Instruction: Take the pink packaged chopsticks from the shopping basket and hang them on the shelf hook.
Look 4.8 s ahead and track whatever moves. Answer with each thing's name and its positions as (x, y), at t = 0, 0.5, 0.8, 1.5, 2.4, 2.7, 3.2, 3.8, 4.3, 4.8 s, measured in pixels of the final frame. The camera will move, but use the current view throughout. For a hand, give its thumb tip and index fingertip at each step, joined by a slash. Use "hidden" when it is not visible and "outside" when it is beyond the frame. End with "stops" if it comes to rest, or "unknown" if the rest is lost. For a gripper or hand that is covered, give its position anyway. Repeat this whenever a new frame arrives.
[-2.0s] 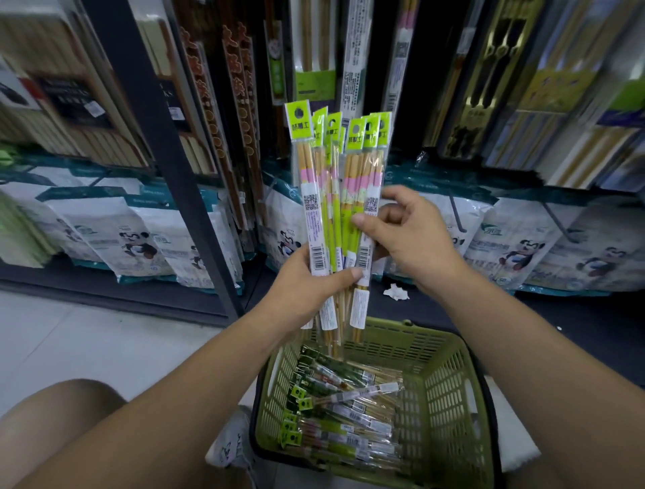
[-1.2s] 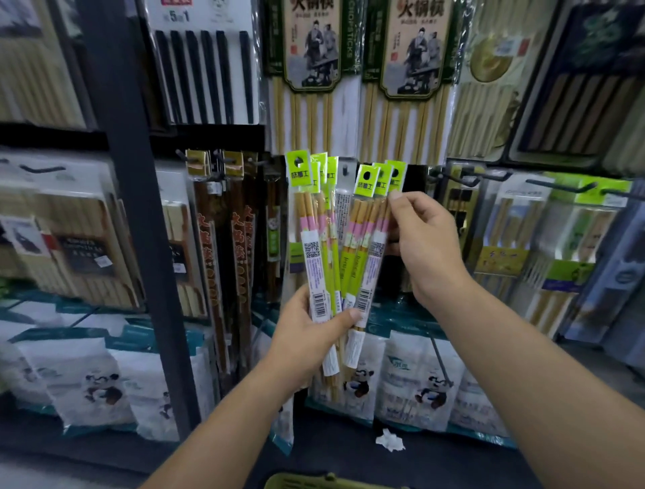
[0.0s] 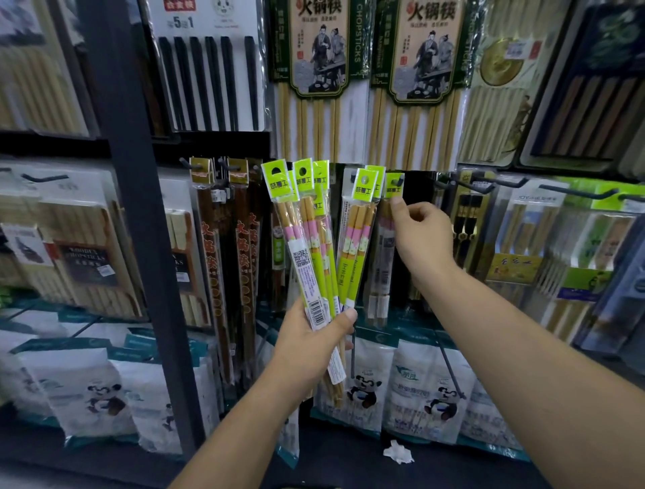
bunch of pink packaged chopsticks: (321, 272) (327, 275) (326, 277) (307, 276) (317, 278) (318, 277) (325, 276) (331, 281) (319, 279) (322, 277)
pink chopstick pack: (360, 262) (369, 271) (369, 274) (392, 275) hidden hidden hidden hidden hidden hidden
pink chopstick pack: (348, 267) (357, 273) (356, 276) (343, 273) (384, 279) (393, 283) (385, 260) hidden hidden hidden
pink chopstick pack: hidden hidden hidden hidden hidden hidden (352, 273) (368, 281) (385, 281) (388, 262)
left hand: (350, 308)/(346, 297) (360, 316)/(360, 303) (361, 319)/(357, 308) (342, 309)/(335, 303) (350, 312)/(344, 298) (350, 312)/(344, 303) (355, 322)/(344, 303) (356, 316)/(353, 315) (345, 307)/(337, 324) (336, 297)/(338, 307)
right hand: (399, 196)/(395, 219) (390, 196)/(379, 203) (379, 205)/(378, 208) (402, 195)/(392, 216) (408, 189)/(398, 204) (408, 188)/(397, 214) (404, 200)/(400, 220) (392, 197)/(378, 215) (406, 188)/(395, 216) (410, 199)/(405, 218)

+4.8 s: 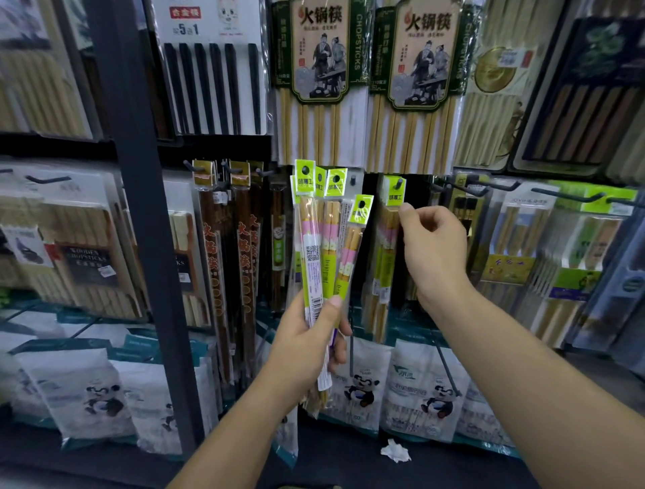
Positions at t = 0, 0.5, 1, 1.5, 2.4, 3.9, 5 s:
bunch of pink packaged chopsticks: (322, 277) (309, 276) (312, 278) (316, 280) (314, 282) (320, 289) (334, 289)
pink chopstick pack: (340, 292) (369, 276) (393, 280) (386, 259) hidden hidden hidden
pink chopstick pack: hidden (321, 276) (326, 275) (335, 274) (393, 277) hidden hidden
pink chopstick pack: hidden hidden hidden hidden (324, 280) (388, 279) (378, 269)
pink chopstick pack: hidden hidden hidden hidden hidden (327, 284) (343, 284)
left hand: (336, 297)/(338, 306) (334, 297)/(335, 291) (334, 296)/(333, 310) (332, 301)/(349, 297) (339, 297)/(353, 290) (337, 298)/(352, 309) (347, 299)/(353, 314)
right hand: (408, 201)/(403, 220) (397, 200)/(385, 213) (403, 195)/(392, 216) (383, 205)/(378, 220) (406, 194)/(393, 218) (407, 188)/(394, 211) (369, 212)/(360, 221)

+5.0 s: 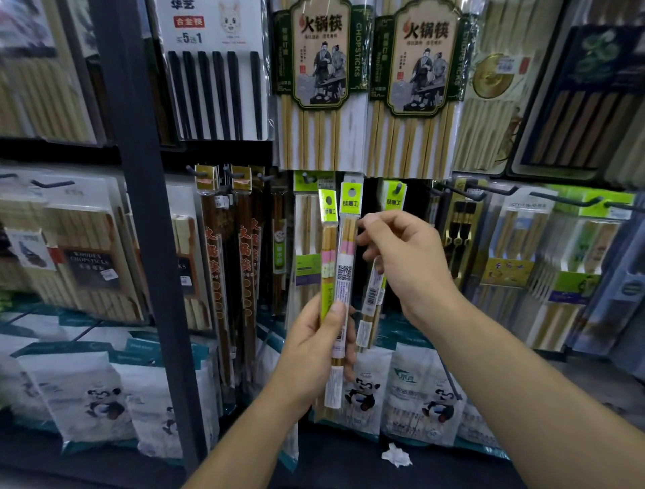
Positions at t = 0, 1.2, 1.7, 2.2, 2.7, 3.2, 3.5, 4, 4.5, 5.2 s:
bunch of pink packaged chopsticks: (335, 292) (330, 304) (373, 287) (386, 286) (389, 289) (386, 268) (384, 266) (383, 262) (379, 260) hidden
pink chopstick pack: (343, 287) (398, 278) hidden hidden hidden hidden hidden hidden hidden hidden
left hand: (347, 303)/(353, 317) (345, 298)/(344, 326) (377, 291)/(371, 310) (386, 288)/(391, 299) (390, 284)/(393, 282) (394, 233)/(402, 219) (387, 225)/(385, 213) (384, 217)/(379, 212) (355, 382)/(362, 376) outside
right hand: (368, 216)/(359, 225) (408, 207)/(398, 222) (405, 200)/(397, 207) (422, 184)/(399, 204) (406, 193)/(401, 219) (392, 233)/(404, 208) (388, 241)/(395, 214) (387, 232)/(390, 209) (383, 387)/(379, 364) outside

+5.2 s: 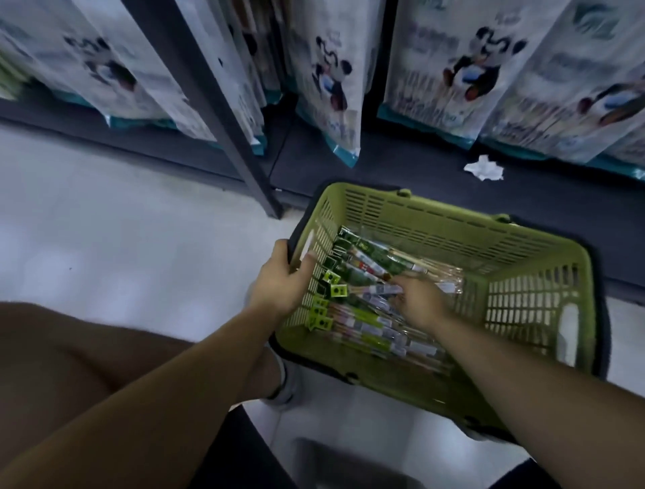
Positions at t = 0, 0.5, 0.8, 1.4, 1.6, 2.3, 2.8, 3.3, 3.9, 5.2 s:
second bunch of pink packaged chopsticks: (378, 290) (373, 316) (369, 322) (372, 290) (369, 255) (279, 257) (278, 252) (287, 243) (292, 270) (305, 277)
small bundle of pink packaged chopsticks: hidden hidden hidden (375, 330) (375, 330) (375, 330) (369, 321) (370, 328) (368, 334) (394, 275)
left hand: (314, 250)/(298, 260) (313, 246)/(301, 256) (312, 246)/(302, 254) (304, 251)/(276, 225) (315, 237)/(315, 232) (283, 221)/(288, 229) (294, 222)/(286, 234) (303, 213)/(297, 225) (308, 245)/(303, 255) (316, 243)/(318, 252)
right hand: (392, 297)/(387, 282) (384, 303)/(384, 299) (378, 332)/(377, 322) (384, 308)/(389, 309) (365, 271)/(369, 274) (370, 293)/(374, 286) (393, 319)/(388, 308) (387, 321)/(388, 315) (376, 334)/(380, 328) (393, 279)/(392, 275)

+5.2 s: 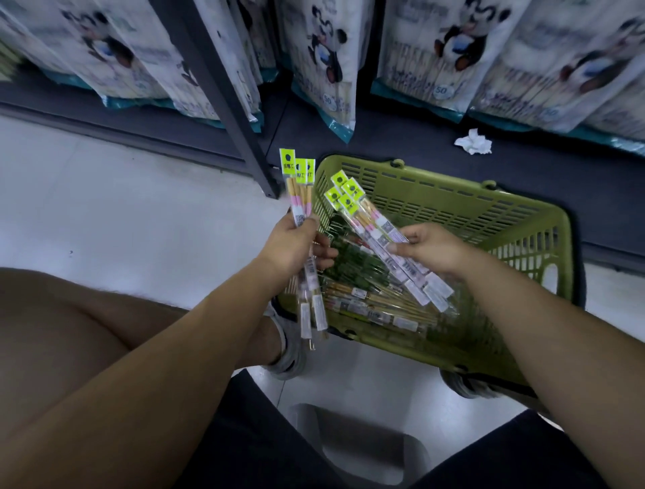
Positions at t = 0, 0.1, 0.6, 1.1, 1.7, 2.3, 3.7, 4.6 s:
second bunch of pink packaged chopsticks: (305, 247) (316, 243) (324, 233) (283, 236) (289, 236) (290, 237) (370, 148) hidden
small bundle of pink packaged chopsticks: (388, 242) (382, 224) (337, 232) hidden hidden hidden hidden hidden
left hand: (315, 214)/(317, 223) (327, 212)/(327, 214) (331, 199)/(337, 207) (298, 210)/(295, 219) (306, 211)/(302, 218) (306, 212)/(303, 219) (398, 111)/(408, 93) unknown
right hand: (387, 249)/(386, 247) (378, 236)/(372, 231) (334, 213)/(330, 214) (365, 300)/(363, 292) (364, 314)/(363, 311) (370, 313)/(377, 322) (407, 119)/(418, 113) unknown

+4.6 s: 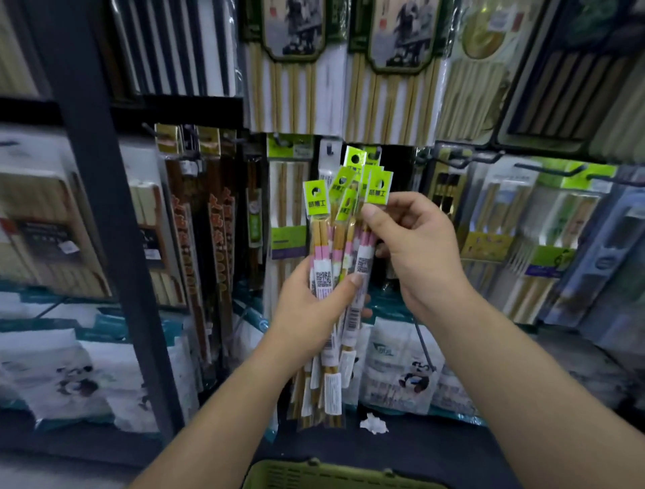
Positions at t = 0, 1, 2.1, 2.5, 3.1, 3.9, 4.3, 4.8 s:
second bunch of pink packaged chopsticks: (333, 287) (310, 277) (312, 283) (304, 283) (306, 285) stops
pink chopstick pack: (360, 277) (368, 254) hidden hidden hidden hidden hidden hidden
pink chopstick pack: hidden (330, 262) (349, 245) (358, 251) (359, 234) hidden hidden hidden
pink chopstick pack: hidden hidden hidden hidden (325, 283) (371, 254) (369, 252) (356, 245)
pink chopstick pack: hidden hidden hidden hidden hidden (319, 245) (330, 246) (333, 249)
left hand: (356, 276)/(352, 258) (328, 260)/(328, 249) (333, 259)/(335, 244) (323, 256)/(323, 244) (332, 261)/(329, 249) (325, 257)/(328, 261) (328, 263)/(329, 269) (331, 268)/(336, 264)
right hand: (365, 207)/(376, 203) (377, 169)/(366, 182) (377, 165)/(363, 183) (379, 161)/(366, 179) (373, 180)/(370, 193) (385, 157)/(374, 181) (382, 169)/(370, 191) (359, 178)/(350, 193)

